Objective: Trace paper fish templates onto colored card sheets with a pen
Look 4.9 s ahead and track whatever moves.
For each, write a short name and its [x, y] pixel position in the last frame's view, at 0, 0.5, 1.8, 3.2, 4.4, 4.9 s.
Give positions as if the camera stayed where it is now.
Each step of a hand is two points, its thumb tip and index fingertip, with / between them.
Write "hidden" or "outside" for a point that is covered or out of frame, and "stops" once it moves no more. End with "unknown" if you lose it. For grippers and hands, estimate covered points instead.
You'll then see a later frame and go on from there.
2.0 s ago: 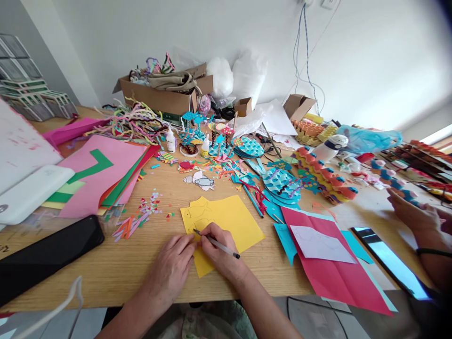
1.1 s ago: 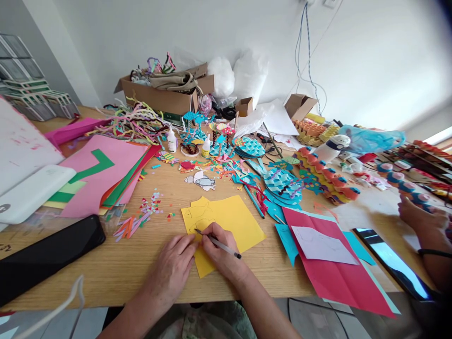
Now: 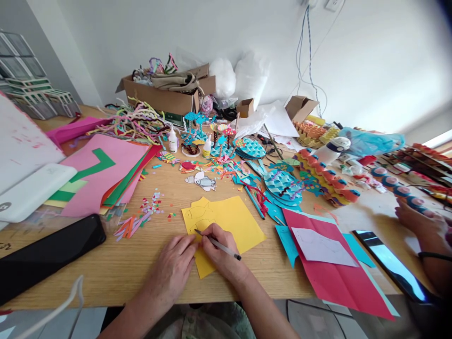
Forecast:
gray pen with black tip: [218, 244] [228, 242] [249, 256] stops
left hand: [188, 254]/[201, 244] [189, 254]/[202, 245] [193, 228]/[206, 219] unknown
right hand: [206, 239]/[202, 239] [213, 232]/[211, 234] [237, 246]/[234, 237] stops

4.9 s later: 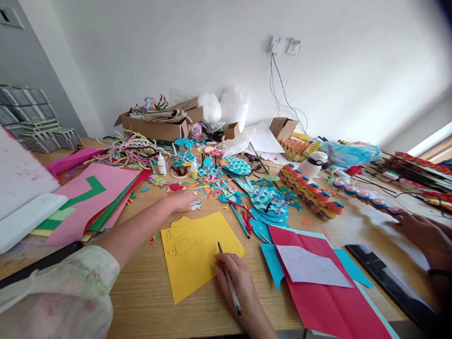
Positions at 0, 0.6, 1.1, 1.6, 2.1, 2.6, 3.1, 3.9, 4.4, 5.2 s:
gray pen with black tip: [229, 279] [229, 279] [229, 278] [238, 262] [225, 253] [213, 257] [209, 257] [207, 258] [206, 258] [204, 261]
white paper fish template: [196, 202] [195, 194] [186, 183] [199, 242] [191, 263] [184, 271] [185, 267] stops
left hand: [193, 208]/[194, 205] [192, 199]/[193, 198] [188, 180]/[186, 179] [191, 244]/[204, 232] [180, 249]/[186, 238] [160, 287]/[178, 283] [163, 289]/[182, 280] [163, 289]/[182, 277] [163, 290]/[179, 278] [151, 279]/[170, 274]
right hand: [221, 267]/[214, 262] [221, 266]/[214, 262] [221, 266]/[213, 261] [220, 250]/[219, 246] [207, 251]/[211, 247] [202, 255]/[203, 253] [202, 253]/[200, 252] [201, 254]/[198, 252] [200, 256]/[197, 251] [198, 260]/[193, 254]

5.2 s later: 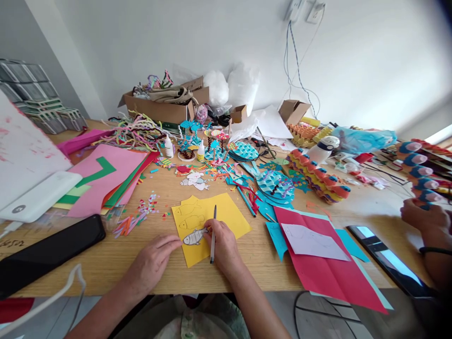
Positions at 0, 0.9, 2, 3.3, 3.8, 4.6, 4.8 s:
gray pen with black tip: [213, 234] [214, 235] [262, 245] [236, 245] [212, 249] [214, 246] [234, 239]
left hand: [167, 246]/[183, 244] [173, 252]/[188, 246] [185, 250]/[195, 247] [181, 252]/[195, 246] [183, 253]/[196, 247] [194, 236]/[197, 243] [192, 237]/[196, 242]
right hand: [207, 234]/[203, 229] [208, 234]/[203, 230] [246, 222]/[239, 217] [224, 232]/[218, 231] [202, 237]/[199, 240] [204, 237]/[200, 241] [217, 233]/[212, 234]

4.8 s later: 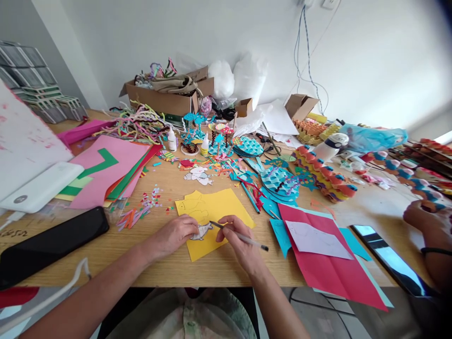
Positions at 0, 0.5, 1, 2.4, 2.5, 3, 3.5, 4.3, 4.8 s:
gray pen with black tip: [239, 235] [225, 234] [223, 235] [210, 238] [211, 238] [212, 239] [224, 237] [225, 240] [228, 238]
right hand: [222, 229]/[217, 229] [212, 240]/[210, 240] [212, 240]/[208, 241] [197, 239]/[193, 240] [198, 239]/[193, 240] [199, 241]/[195, 243] [211, 241]/[208, 243] [212, 242]/[208, 244] [215, 241]/[211, 243]

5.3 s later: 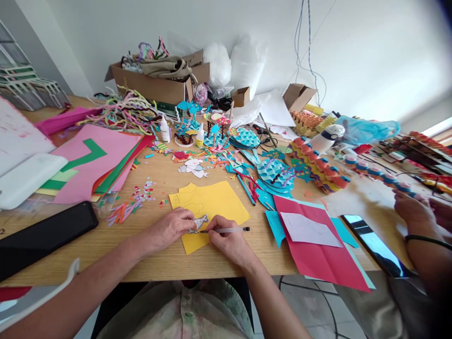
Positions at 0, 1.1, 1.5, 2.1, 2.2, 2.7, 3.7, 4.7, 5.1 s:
gray pen with black tip: [225, 230] [224, 229] [227, 225] [228, 223] [228, 223] [230, 224] stops
left hand: [192, 226]/[194, 233] [192, 227]/[195, 232] [191, 226]/[195, 232] [193, 228]/[196, 233] [195, 229]/[197, 235] [196, 226]/[197, 234] [198, 223]/[205, 227] stops
right hand: [212, 233]/[208, 235] [211, 232]/[206, 233] [214, 228]/[210, 227] [215, 224]/[212, 224] [215, 225]/[213, 225] [216, 225]/[213, 225] [220, 225]/[217, 226] stops

